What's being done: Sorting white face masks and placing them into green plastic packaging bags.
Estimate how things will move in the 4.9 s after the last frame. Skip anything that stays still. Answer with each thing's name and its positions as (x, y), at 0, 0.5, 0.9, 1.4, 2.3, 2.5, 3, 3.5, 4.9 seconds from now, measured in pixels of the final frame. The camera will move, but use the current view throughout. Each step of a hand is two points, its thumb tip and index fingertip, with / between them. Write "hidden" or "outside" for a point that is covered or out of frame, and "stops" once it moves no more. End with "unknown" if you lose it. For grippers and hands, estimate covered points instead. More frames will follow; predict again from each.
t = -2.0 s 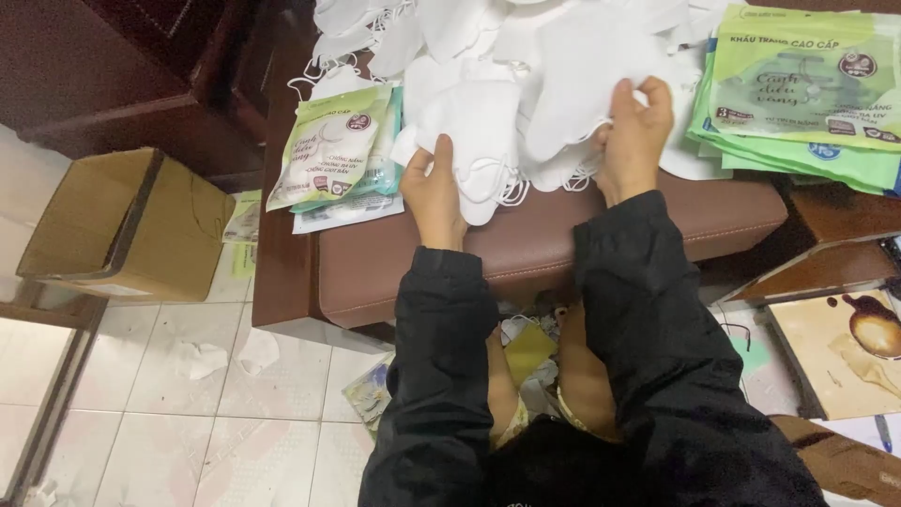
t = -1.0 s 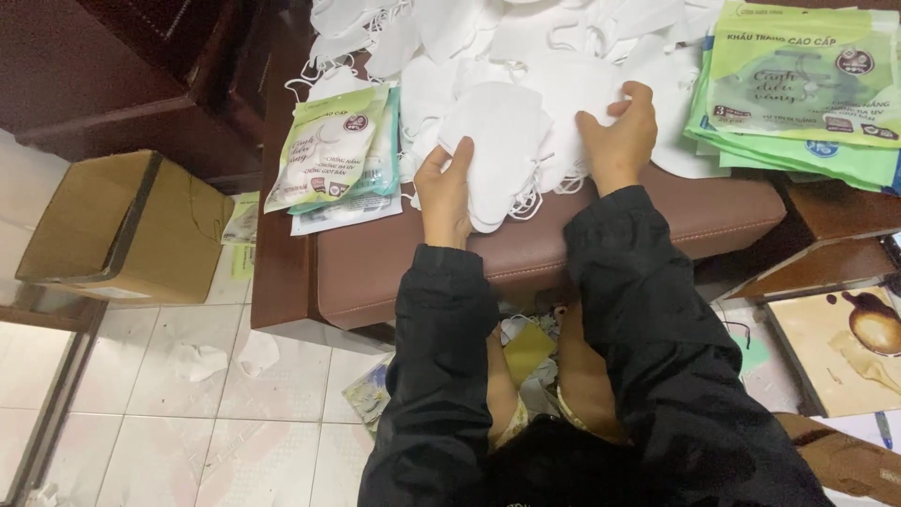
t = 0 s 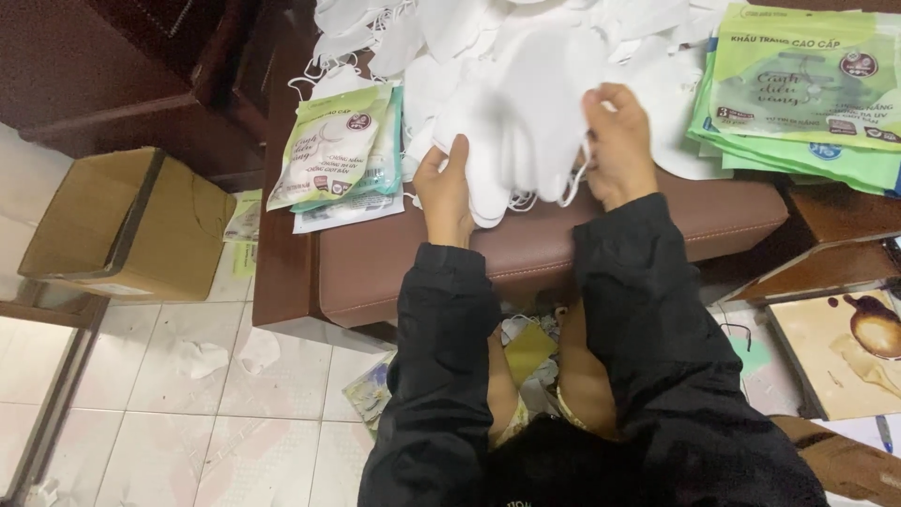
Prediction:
white face mask: (542, 106) (501, 137) (479, 140) hidden hidden hidden hidden hidden hidden
white face mask: hidden (593, 97) (554, 91) (494, 147) (480, 141) hidden hidden hidden hidden
white face mask: hidden hidden hidden (568, 99) (557, 83) (500, 138) (486, 147) (474, 142) hidden
white face mask: hidden hidden hidden hidden hidden (606, 107) (582, 110) (587, 94) (498, 121)
right hand: (586, 93)/(592, 98) (546, 121)/(547, 119) (606, 91)/(605, 96) (575, 107)/(573, 102) (591, 86)/(592, 92) (538, 117)/(543, 118) (603, 110)/(634, 84) (650, 77)/(647, 59) (542, 109)/(544, 113)

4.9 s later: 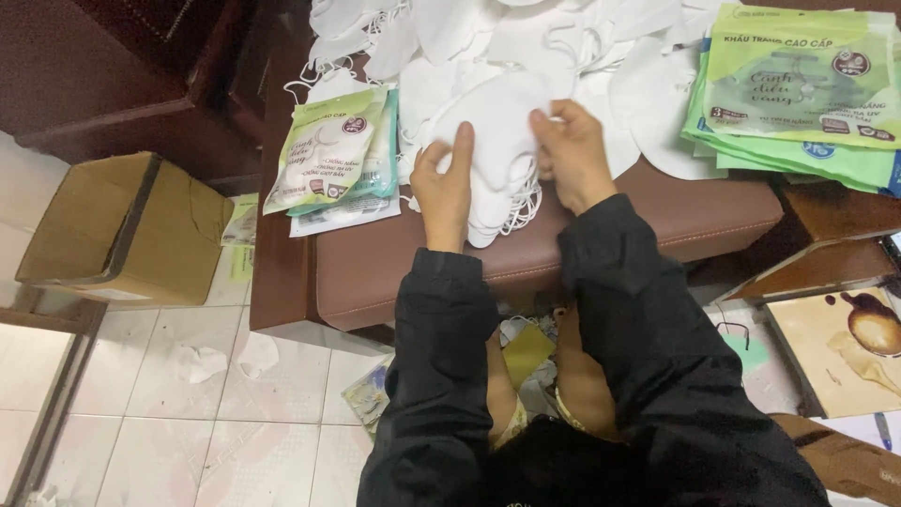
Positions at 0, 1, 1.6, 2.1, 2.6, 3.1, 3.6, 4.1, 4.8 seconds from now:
stack of white face masks: (489, 169) (402, 145) (449, 156) (454, 156) (451, 158) (464, 168) stops
white face mask: (493, 124) (391, 127) (444, 137) (449, 138) (448, 141) hidden hidden hidden hidden
white face mask: hidden hidden (547, 127) (548, 128) (543, 115) (462, 152) stops
left hand: (466, 133)/(459, 144) (372, 156)/(362, 144) (418, 152)/(417, 139) (424, 154)/(424, 141) (420, 134)/(433, 142) (432, 150)/(435, 145) (431, 154)/(434, 138) stops
right hand: (537, 112)/(538, 115) (487, 170)/(517, 129) (550, 141)/(585, 109) (559, 140)/(570, 124) (589, 82)/(592, 85) (561, 116)/(582, 92) (559, 135)/(583, 107) (557, 134)/(587, 107) (548, 145)/(568, 120)

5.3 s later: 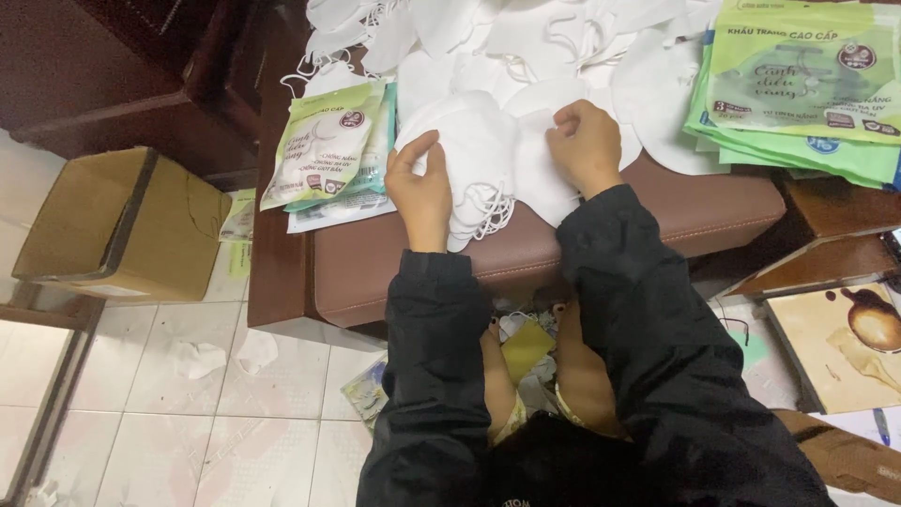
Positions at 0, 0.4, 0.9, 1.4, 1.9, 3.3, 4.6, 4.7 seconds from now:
stack of white face masks: (465, 163) (450, 151) (421, 140) (412, 138) (479, 157) (496, 162) (469, 144) (469, 144)
white face mask: (463, 148) (447, 137) hidden hidden hidden hidden hidden hidden
white face mask: (549, 141) (562, 82) (413, 123) (398, 125) hidden hidden hidden hidden
left hand: (435, 150)/(434, 136) (423, 143)/(426, 131) (381, 134)/(381, 136) (372, 147)/(373, 145) (436, 146)/(396, 127) (502, 196)/(482, 134) (441, 132)/(454, 120) (440, 133)/(453, 121)
right hand: (555, 133)/(559, 122) (619, 75)/(621, 80) (504, 138)/(509, 115) (439, 193)/(456, 181) (558, 152)/(546, 70) (509, 190)/(510, 161) (516, 142)/(505, 136) (522, 136)/(504, 137)

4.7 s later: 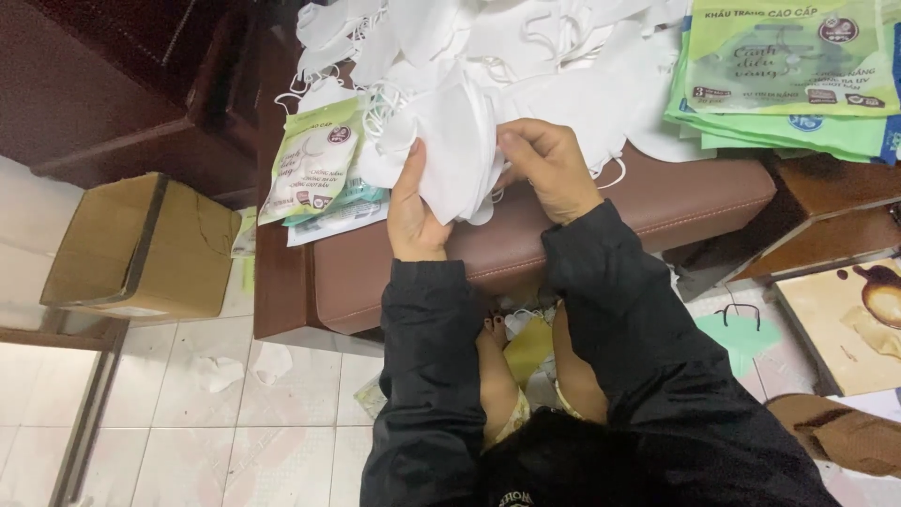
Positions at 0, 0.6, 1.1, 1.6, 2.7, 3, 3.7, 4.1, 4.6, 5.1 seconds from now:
right hand: (495, 136)/(479, 138) (492, 137)/(482, 121) (489, 139)/(483, 119) (483, 148)/(480, 123) (488, 142)/(479, 120) (484, 156)/(477, 120) (490, 142)/(484, 112) (489, 142)/(485, 113) stops

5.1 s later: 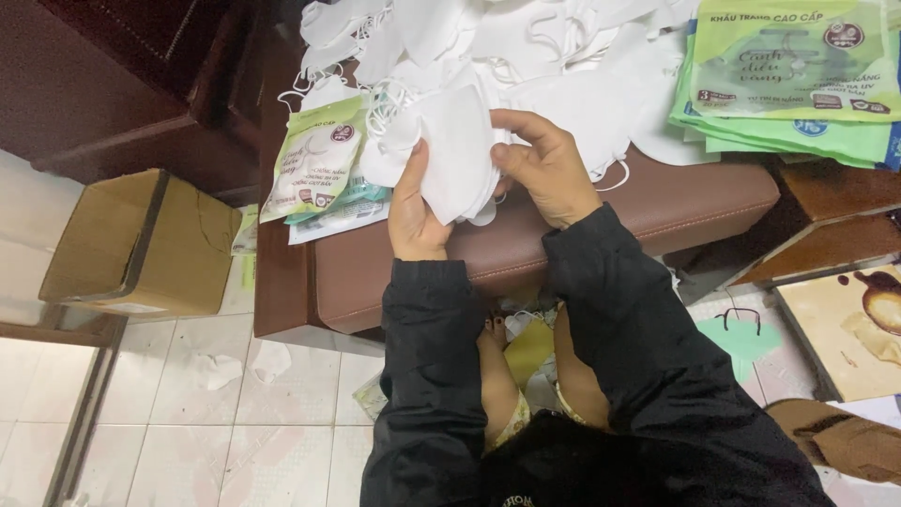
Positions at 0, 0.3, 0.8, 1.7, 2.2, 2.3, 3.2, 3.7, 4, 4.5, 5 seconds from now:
stack of white face masks: (450, 148) (450, 148) (450, 149) (465, 149) (477, 150) (490, 141) (495, 144) (501, 147) (531, 125) (584, 85) (633, 48)
light green packaging bag: (793, 54) (793, 54) (793, 54) (793, 54) (801, 21) (800, 23) (756, 31) (763, 35) (706, 1) (461, 138) (477, 187)
left hand: (424, 141)/(436, 128) (422, 144)/(436, 128) (425, 143)/(436, 130) (434, 147)/(424, 135) (701, 108)/(713, 122) (709, 113)/(721, 121) (691, 107)/(723, 90) (695, 98)/(731, 91) outside (387, 143)/(392, 137) (513, 173)/(499, 163)
right hand: (490, 149)/(487, 121) (493, 149)/(495, 95) (487, 152)/(487, 120) (498, 149)/(492, 120) (513, 152)/(498, 119) (527, 147)/(514, 110) (536, 153)/(518, 117) (541, 157)/(523, 122) (525, 144)/(520, 147) (589, 102)/(618, 76) (636, 82)/(660, 62)

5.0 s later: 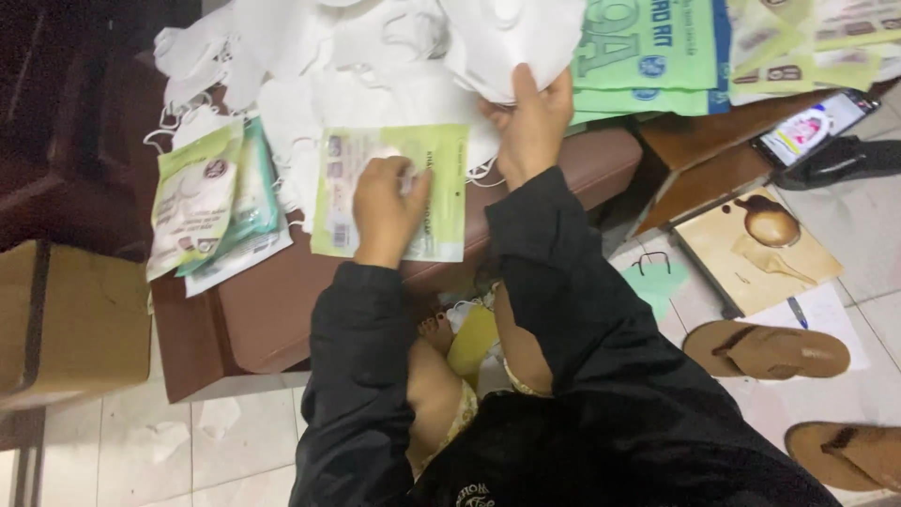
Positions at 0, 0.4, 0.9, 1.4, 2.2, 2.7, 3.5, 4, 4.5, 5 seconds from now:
stack of white face masks: (510, 35) (470, 48) (500, 174) (472, 185) (440, 167) (417, 182) (418, 214) (433, 201) (376, 96) (180, 145)
light green packaging bag: (391, 192) (395, 188) (391, 171) (399, 164) (427, 154) (415, 179) (414, 196) (426, 184) (369, 73) (167, 133)
left hand: (426, 172)/(411, 164) (445, 191)/(435, 190) (421, 172)/(422, 165) (438, 166)/(436, 152) (474, 179)/(471, 159) (470, 173)/(463, 155) (351, 139)/(354, 149) (340, 145)/(346, 153) (288, 157)/(253, 150) (118, 299)/(120, 291)
right hand: (519, 67)/(538, 45) (496, 78)/(509, 49) (544, 169)/(536, 138) (488, 189)/(488, 164) (484, 162)/(514, 118) (436, 167)/(471, 100) (454, 172)/(472, 109) (455, 114)/(457, 114) (379, 73)/(379, 54) (174, 130)/(250, 74)

